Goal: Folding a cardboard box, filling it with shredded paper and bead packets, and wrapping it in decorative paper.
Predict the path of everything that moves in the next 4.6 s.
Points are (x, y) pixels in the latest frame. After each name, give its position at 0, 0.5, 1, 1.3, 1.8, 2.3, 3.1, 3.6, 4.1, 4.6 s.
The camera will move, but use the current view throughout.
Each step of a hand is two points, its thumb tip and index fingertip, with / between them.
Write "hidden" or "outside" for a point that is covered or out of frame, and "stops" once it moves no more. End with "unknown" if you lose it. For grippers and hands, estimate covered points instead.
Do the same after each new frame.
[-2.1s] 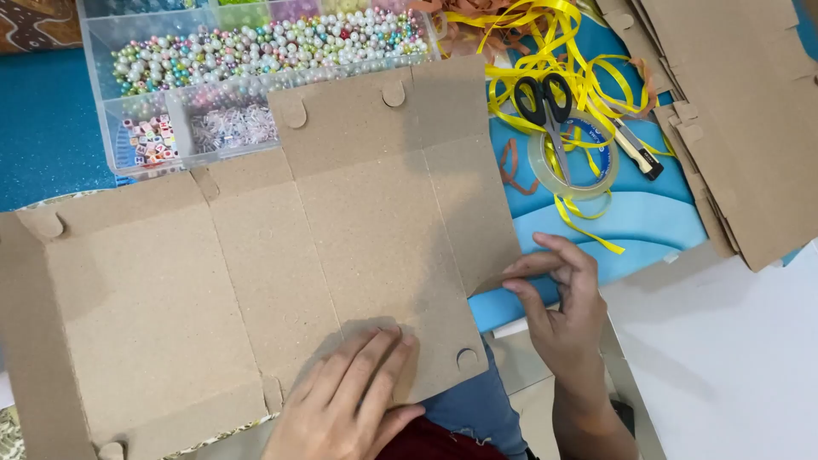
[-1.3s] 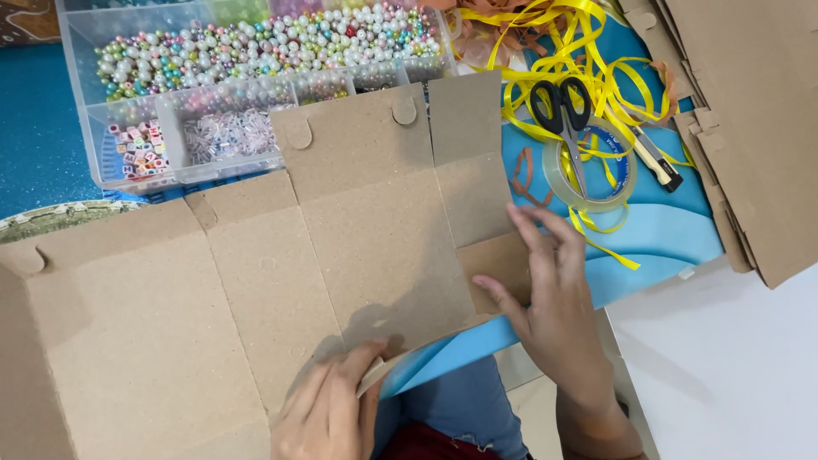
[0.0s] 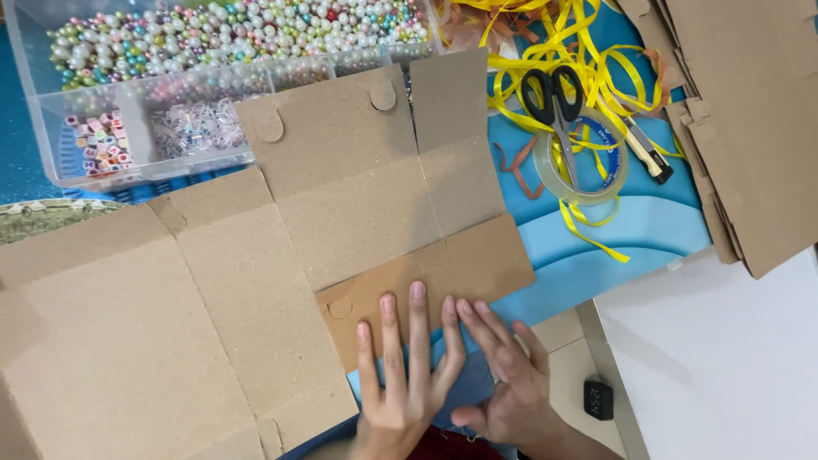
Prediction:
left hand: (433, 325)/(447, 298) (434, 335)/(437, 299) (415, 356)/(392, 307) (332, 424)/(340, 360) (278, 395)/(264, 368) (290, 401)/(291, 381) outside outside outside (249, 459)/(217, 402)
right hand: (449, 416)/(474, 318) (438, 437)/(463, 317) (439, 363)/(451, 308) (440, 351)/(448, 323) (422, 325)/(423, 319) (309, 380)/(367, 352) (324, 364)/(377, 350) stops

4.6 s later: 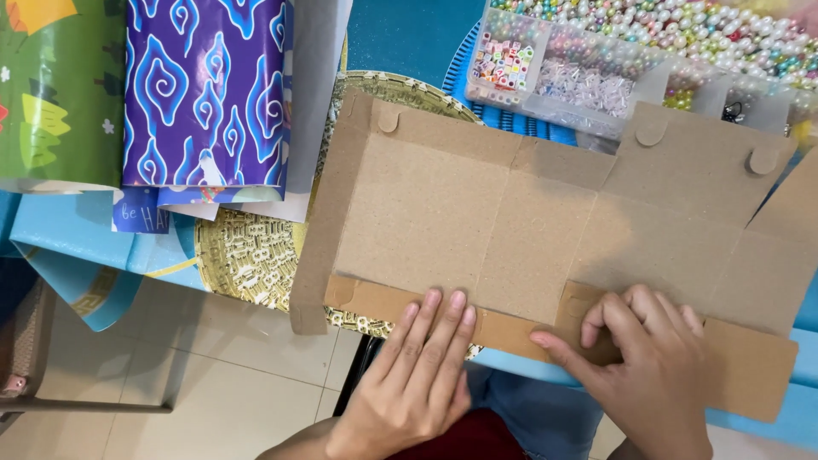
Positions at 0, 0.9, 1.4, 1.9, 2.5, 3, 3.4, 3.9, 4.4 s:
brown cardboard folding box: (539, 250) (540, 253) (549, 247) (555, 242) (559, 249) (558, 246) (566, 251) stops
left hand: (458, 368)/(465, 310) (331, 316)/(262, 271) (347, 292)/(324, 248) (351, 268)/(337, 217) (356, 225)/(397, 118) (410, 188)/(388, 108) (407, 180)/(399, 101) (408, 201)/(403, 111) (333, 306)/(391, 174)
right hand: (535, 336)/(600, 355) (539, 338)/(600, 360) (537, 329)/(593, 353) (540, 325)/(600, 349) (536, 327)/(594, 349) (533, 328)/(575, 316) (469, 374)/(455, 299) (464, 379)/(456, 296) (462, 377)/(452, 295)

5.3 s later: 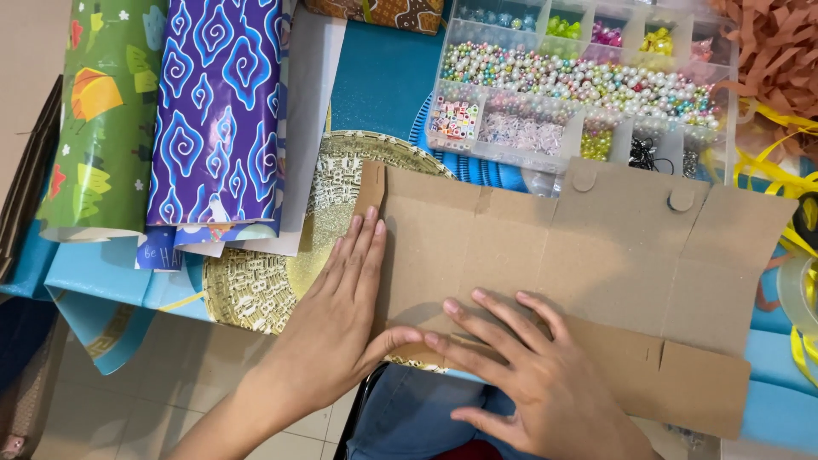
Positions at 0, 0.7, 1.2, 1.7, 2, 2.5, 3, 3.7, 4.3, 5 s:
brown cardboard folding box: (521, 284) (523, 290) (532, 298) (533, 298) (531, 295) (530, 297) (526, 298) (511, 317) (522, 312) (533, 315)
left hand: (424, 333)/(381, 226) (386, 239)/(390, 188) (369, 212)/(383, 205) (464, 318)/(474, 218) (471, 280)/(478, 191) (458, 266)/(479, 190) (506, 322)/(535, 236) (592, 416)/(613, 322) (602, 421)/(614, 313) (601, 423)/(620, 331)
right hand: (448, 418)/(428, 335) (457, 417)/(430, 349) (458, 418)/(431, 349) (460, 420)/(432, 353) (458, 417)/(431, 353) (459, 414)/(432, 352) (460, 424)/(435, 353) (629, 367)/(621, 363) (650, 246)/(657, 185) (635, 220)/(649, 162)

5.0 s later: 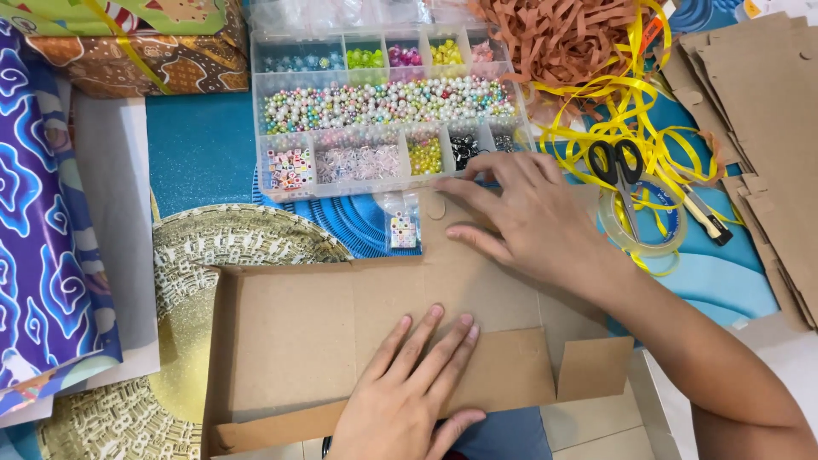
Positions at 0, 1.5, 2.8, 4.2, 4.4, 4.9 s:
brown cardboard folding box: (399, 345) (406, 340) (399, 334) (380, 343) stops
left hand: (488, 416)/(474, 327) (504, 412)/(469, 328) (501, 411)/(467, 330) (460, 418)/(466, 393) (481, 427)/(490, 416) (478, 429)/(485, 406)
right hand: (449, 229)/(440, 180) (557, 211)/(545, 192) (530, 321)/(536, 250) (623, 365)/(635, 353) (614, 382)/(622, 374) (614, 400)/(601, 367)

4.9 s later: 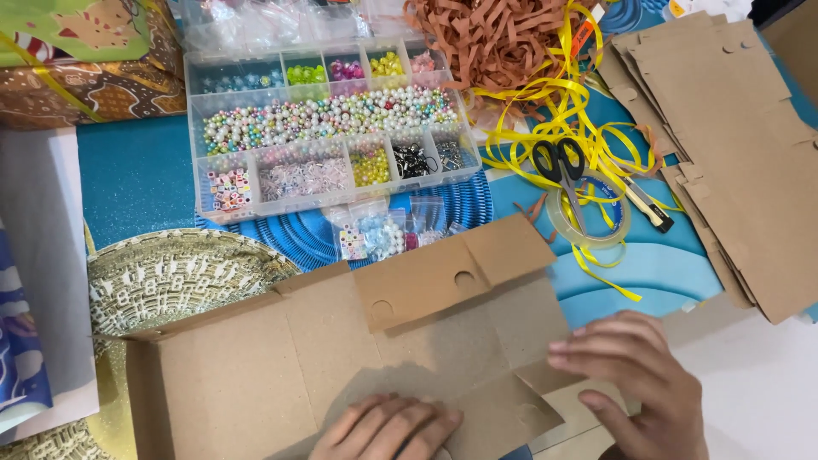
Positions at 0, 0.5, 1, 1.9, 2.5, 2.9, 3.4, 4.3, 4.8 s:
brown cardboard folding box: (343, 355) (343, 355) (345, 357) (327, 353) (318, 361) (319, 365) (318, 373) (329, 358) (328, 356)
left hand: (443, 435)/(450, 412) (455, 359)/(404, 270) (472, 365)/(403, 278) (475, 437)/(494, 398) (464, 437)/(479, 412) (458, 427)/(491, 392) (466, 430)/(484, 397) (478, 400)/(494, 387) (474, 404)/(494, 393)
right hand: (567, 392)/(553, 362) (553, 257)/(531, 235) (485, 290)/(481, 258) (581, 378)/(548, 352) (491, 453)/outside (507, 435)/(513, 442) (511, 430)/(512, 429) (510, 409)/(512, 414) (512, 400)/(516, 411)

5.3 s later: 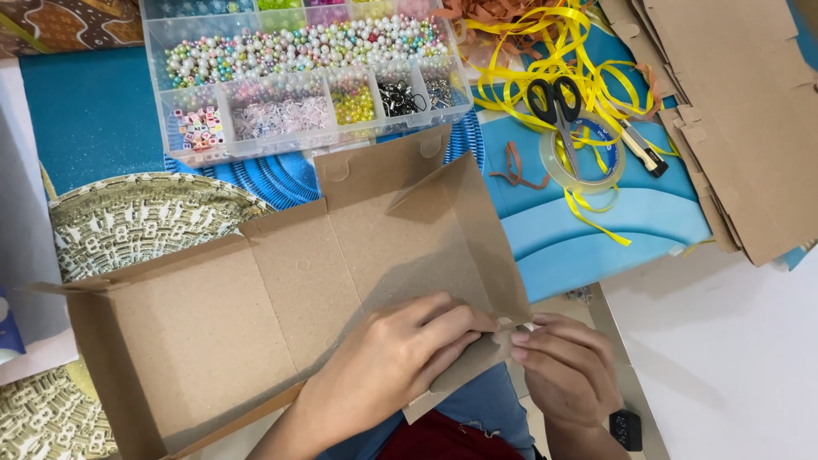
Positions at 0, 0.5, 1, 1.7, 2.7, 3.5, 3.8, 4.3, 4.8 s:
brown cardboard folding box: (309, 294) (316, 293) (317, 299) (323, 299) (321, 291) (352, 294) stops
left hand: (462, 343)/(484, 328) (475, 367)/(474, 347) (313, 404)/(282, 369) (305, 403)/(302, 408) (293, 391)/(289, 404) (388, 422)/(387, 387) (385, 420)/(386, 397) (390, 400)/(383, 388) (394, 396)/(386, 387)
right hand: (509, 339)/(519, 351) (513, 334)/(533, 344) (516, 320)/(530, 332) (509, 311)/(506, 318) (422, 363)/(414, 378) (419, 392)/(420, 404) (416, 387)/(421, 398) (417, 384)/(419, 395) (416, 382)/(428, 386)

